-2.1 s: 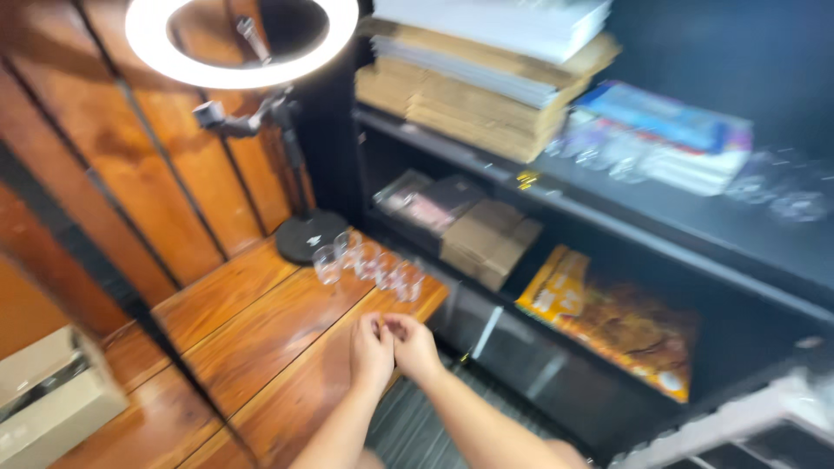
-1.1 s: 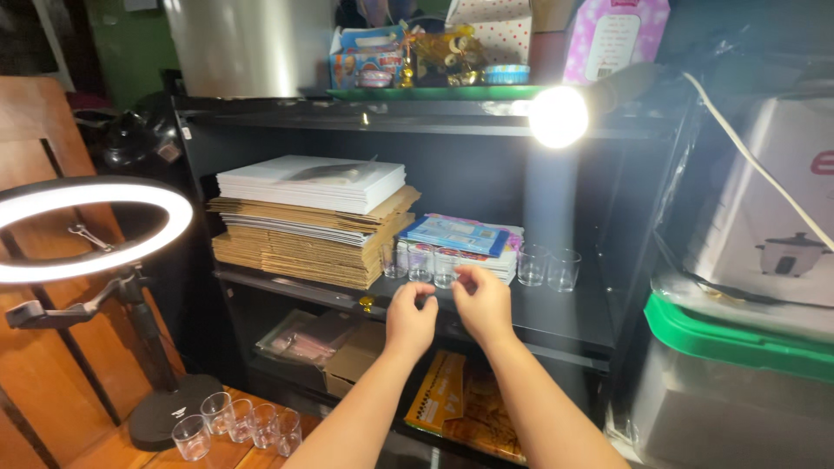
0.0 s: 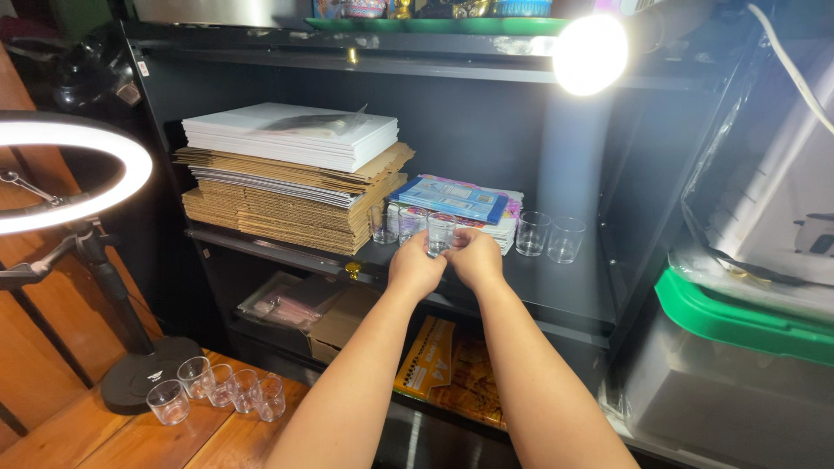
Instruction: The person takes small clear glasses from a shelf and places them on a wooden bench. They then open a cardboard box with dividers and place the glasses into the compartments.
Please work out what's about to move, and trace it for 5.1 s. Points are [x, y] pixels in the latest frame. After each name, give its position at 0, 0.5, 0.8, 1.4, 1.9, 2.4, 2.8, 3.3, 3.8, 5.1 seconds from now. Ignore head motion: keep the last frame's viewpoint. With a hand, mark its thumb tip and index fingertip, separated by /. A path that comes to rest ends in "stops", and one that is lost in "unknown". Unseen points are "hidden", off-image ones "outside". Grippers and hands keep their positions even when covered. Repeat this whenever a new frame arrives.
small clear glass: [440, 234] [441, 235] [445, 238] [414, 239] [237, 318] [174, 423] [189, 418] [190, 414] [188, 413] [183, 422]
left hand: [447, 257]/[426, 237] [442, 260]/[425, 237] [445, 262]/[430, 237] [422, 275]/[400, 242] [257, 360]/[218, 330] [189, 456]/[159, 431] [200, 446]/[177, 424] [198, 446]/[178, 421] [196, 450]/[174, 419] [237, 420]/[229, 409]
right hand: [443, 257]/[455, 234] [445, 257]/[456, 236] [445, 257]/[461, 241] [412, 263]/[433, 243] [236, 348]/[262, 309] [177, 446]/[195, 410] [201, 441]/[216, 407] [203, 444]/[217, 397] [212, 445]/[216, 400] [233, 423]/[225, 406]

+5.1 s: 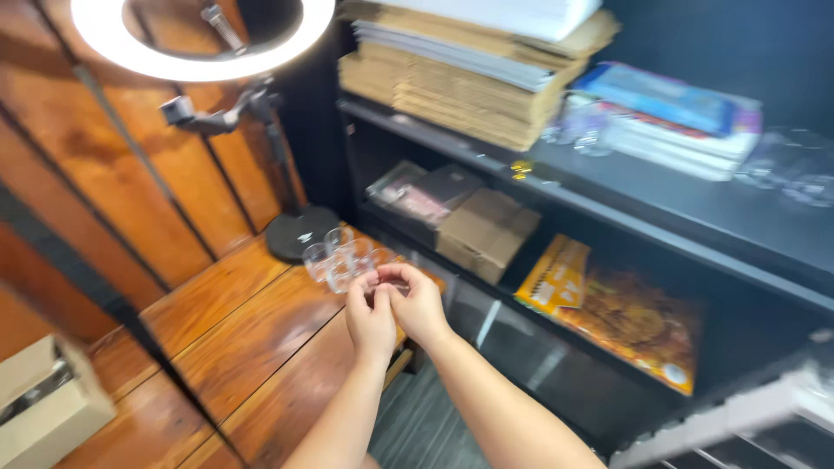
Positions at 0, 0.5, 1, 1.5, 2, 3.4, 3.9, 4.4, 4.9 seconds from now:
small clear glass: [814, 176] [814, 176] [814, 176] [805, 164] [797, 173] [671, 168] [673, 169] [681, 172] [675, 191]
small clear glass: [766, 160] [766, 160] [766, 160] [765, 148] [750, 159] [604, 154] stops
left hand: [384, 285]/[378, 275] [629, 233]/[632, 207] [779, 190]/[761, 168] [763, 171]/[748, 123] [778, 174]/[740, 143] [669, 218]/[649, 167] [663, 224]/[647, 171] [663, 223]/[647, 167] [660, 234]/[641, 181]
right hand: [383, 287]/[377, 272] [633, 218]/[635, 203] [770, 194]/[819, 174] [766, 179]/outside [768, 186]/[815, 172] [657, 195]/[689, 166] [657, 202]/[686, 177] [653, 200]/[686, 180] [657, 219]/[679, 193]

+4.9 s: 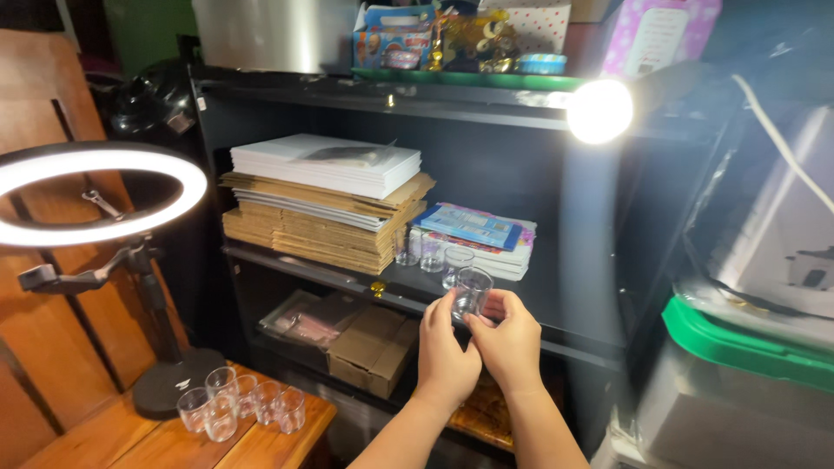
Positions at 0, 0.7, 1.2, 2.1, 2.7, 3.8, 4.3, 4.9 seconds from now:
small clear glass: [470, 296] [295, 382] [244, 434] [235, 426] [235, 428] [248, 435] stops
left hand: [474, 328]/[456, 291] [305, 417]/[279, 388] outside/[229, 438] [239, 466]/[221, 437] outside/[219, 441] [327, 408]/[331, 393] [442, 300]/[429, 278] [465, 308]/[443, 270]
right hand: [468, 317]/[481, 297] [297, 406]/[316, 375] [256, 452]/[270, 426] [254, 452]/[259, 424] [251, 459]/[260, 428] [338, 401]/[335, 397] [478, 293]/[505, 269] [464, 295]/[486, 275]

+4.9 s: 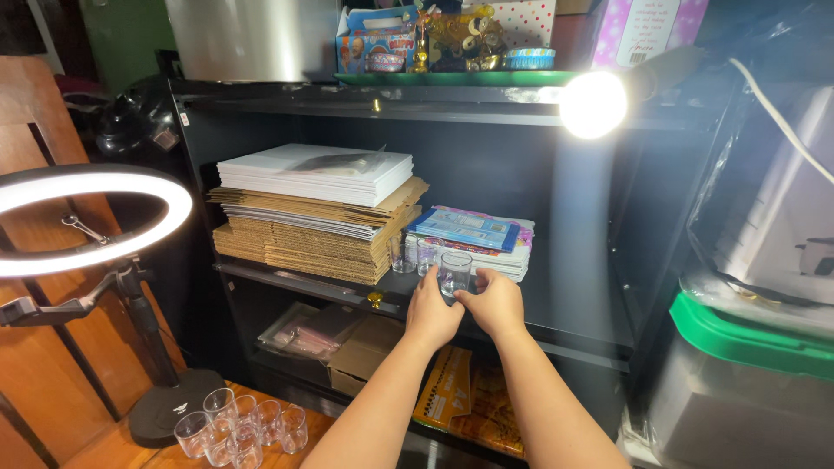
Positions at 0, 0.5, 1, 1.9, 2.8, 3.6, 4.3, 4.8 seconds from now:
small clear glass: [453, 276] [456, 275] [456, 275] [420, 280] [288, 444] [270, 459] [265, 455] [266, 463]
left hand: [458, 306]/[434, 269] [457, 310]/[438, 273] [454, 310]/[438, 272] [422, 316]/[398, 279] outside/[260, 454] outside outside/[249, 468] outside
right hand: [458, 294]/[480, 272] [456, 296]/[471, 278] [457, 297]/[471, 278] [417, 307]/[432, 283] outside/[297, 440] outside/[291, 451] outside/[286, 452] outside/[296, 457]

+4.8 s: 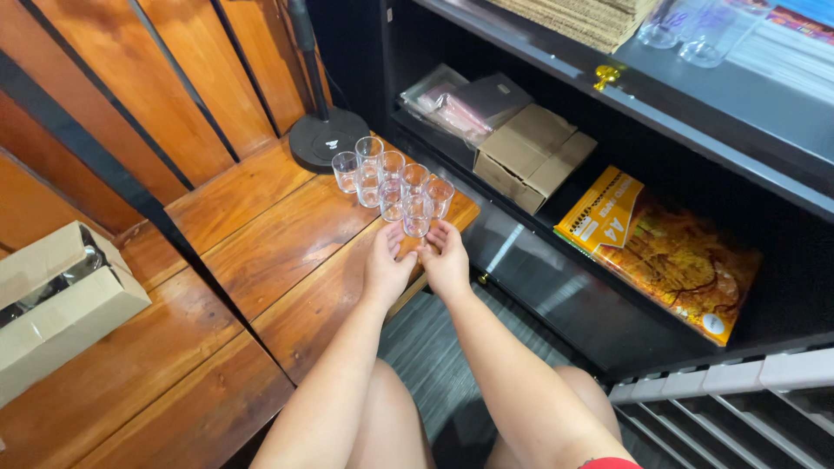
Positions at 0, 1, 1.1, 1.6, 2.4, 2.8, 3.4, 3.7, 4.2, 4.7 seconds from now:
small clear glass: [711, 36] [711, 36] [711, 36] [706, 37] [724, 26] [733, 27] [743, 30] [755, 29] [557, 133] [374, 229]
left hand: [417, 254]/[396, 223] [642, 133]/[649, 95] [683, 112]/[686, 69] [743, 68]/[730, 23] [762, 60]/[730, 16] [731, 72]/[727, 17] [736, 69]/[751, 5] [742, 80]/[757, 5] [557, 184]/[544, 123] [380, 260]/[355, 228]
right hand: [420, 248]/[440, 222] [766, 80]/[813, 47] [795, 61]/outside [742, 57]/[813, 20] [734, 66]/[770, 25] [733, 64]/[774, 29] [733, 64]/[779, 38] [751, 61]/[805, 35] [557, 164]/[596, 136] [384, 259]/[398, 222]

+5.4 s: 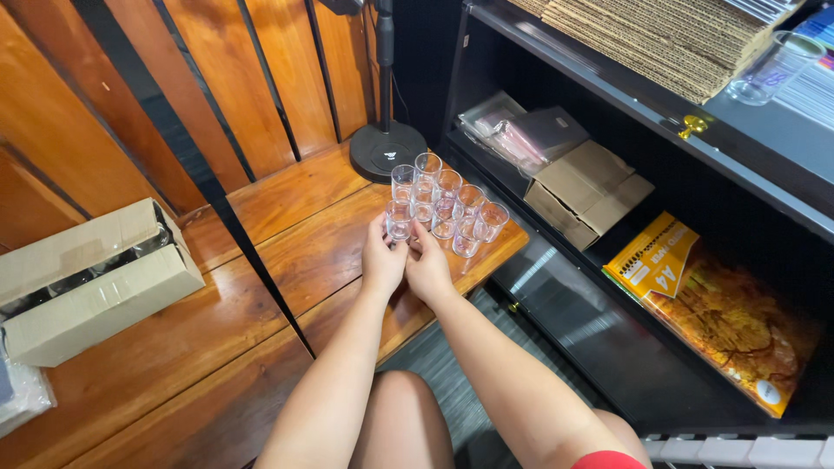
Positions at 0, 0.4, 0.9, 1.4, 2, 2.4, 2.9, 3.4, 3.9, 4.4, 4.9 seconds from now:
small clear glass: [769, 72] [769, 72] [769, 72] [769, 72] [769, 72] [769, 72] [769, 72] [796, 70] [804, 72] [798, 73] [809, 78]
left hand: [404, 243]/[385, 214] [404, 244]/[383, 210] [409, 245]/[383, 212] [407, 264]/[375, 244] [532, 240]/[532, 224] [731, 167]/[730, 146] [779, 114]/[756, 82] [794, 100]/[778, 61] [794, 98]/[774, 66] [794, 103]/[778, 70] [817, 125]/[789, 72]
right hand: [401, 247]/[415, 217] [401, 247]/[416, 216] [400, 253]/[414, 220] [409, 275]/[402, 247] [539, 246]/[539, 224] [730, 173]/[745, 134] [775, 123]/[822, 90] [754, 104]/[806, 73] [765, 103]/[805, 77] [773, 101]/[805, 82] [790, 102]/[829, 82]

